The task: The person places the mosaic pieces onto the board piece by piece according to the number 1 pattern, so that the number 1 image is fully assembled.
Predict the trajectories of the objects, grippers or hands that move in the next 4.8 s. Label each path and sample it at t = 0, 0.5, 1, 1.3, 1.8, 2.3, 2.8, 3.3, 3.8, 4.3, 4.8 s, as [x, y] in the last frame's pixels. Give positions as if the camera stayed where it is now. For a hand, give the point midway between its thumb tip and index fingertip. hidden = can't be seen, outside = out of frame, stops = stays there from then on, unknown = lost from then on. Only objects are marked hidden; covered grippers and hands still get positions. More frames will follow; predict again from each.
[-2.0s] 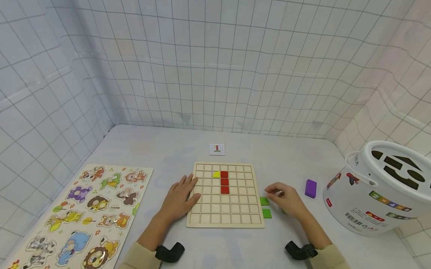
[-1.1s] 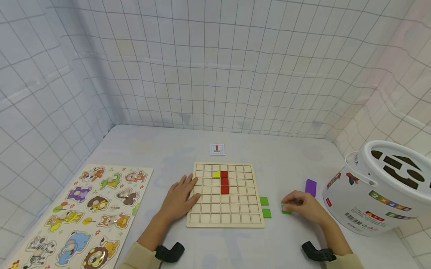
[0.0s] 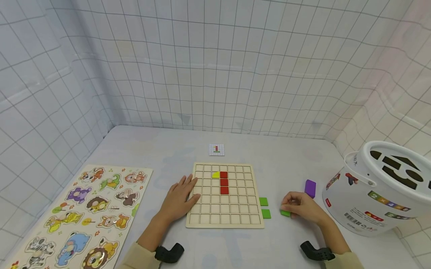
green square mosaic tile: [286, 213] [279, 209] [269, 203] [263, 202] [252, 201] [242, 201] [232, 201] [222, 200] [217, 199] stops
right hand: [275, 207] [268, 202] [259, 197] [251, 196] [240, 195] [230, 195] [221, 196] [213, 196] [207, 195] stops

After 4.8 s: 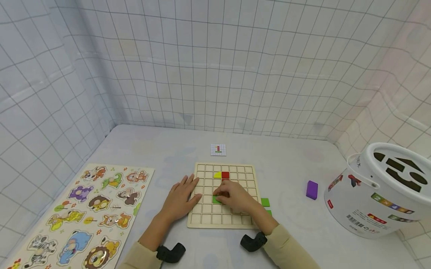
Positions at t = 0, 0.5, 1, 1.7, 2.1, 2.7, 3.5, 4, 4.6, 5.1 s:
green square mosaic tile: [265, 202] [265, 202] [265, 202] [265, 202] [265, 202] [265, 202] [266, 203] [265, 204] [255, 203] [246, 204]
right hand: [208, 197] [211, 197] [221, 198] [236, 199] [248, 197] [256, 199] [257, 202] [256, 199] [246, 198] [236, 198]

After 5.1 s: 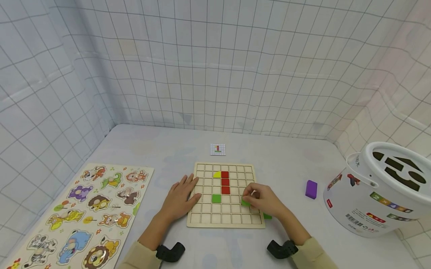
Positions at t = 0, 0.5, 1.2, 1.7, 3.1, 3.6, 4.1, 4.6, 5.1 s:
green square mosaic tile: [246, 203] [236, 202] [226, 199] stops
right hand: [236, 198] [226, 198] [217, 197] [217, 196] [225, 197] [236, 197] [248, 199] [256, 204] [258, 211]

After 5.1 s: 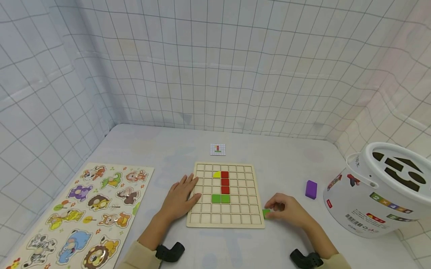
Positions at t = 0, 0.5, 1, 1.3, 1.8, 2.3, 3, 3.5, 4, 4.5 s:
green square mosaic tile: [267, 214] [268, 214] [268, 214] [268, 211] [261, 207] [253, 204] [244, 202] [238, 199] [235, 198] hidden
right hand: [258, 211] [259, 214] [260, 208] [260, 205] [253, 201] [245, 200] [236, 196] [229, 195] [227, 195] unknown

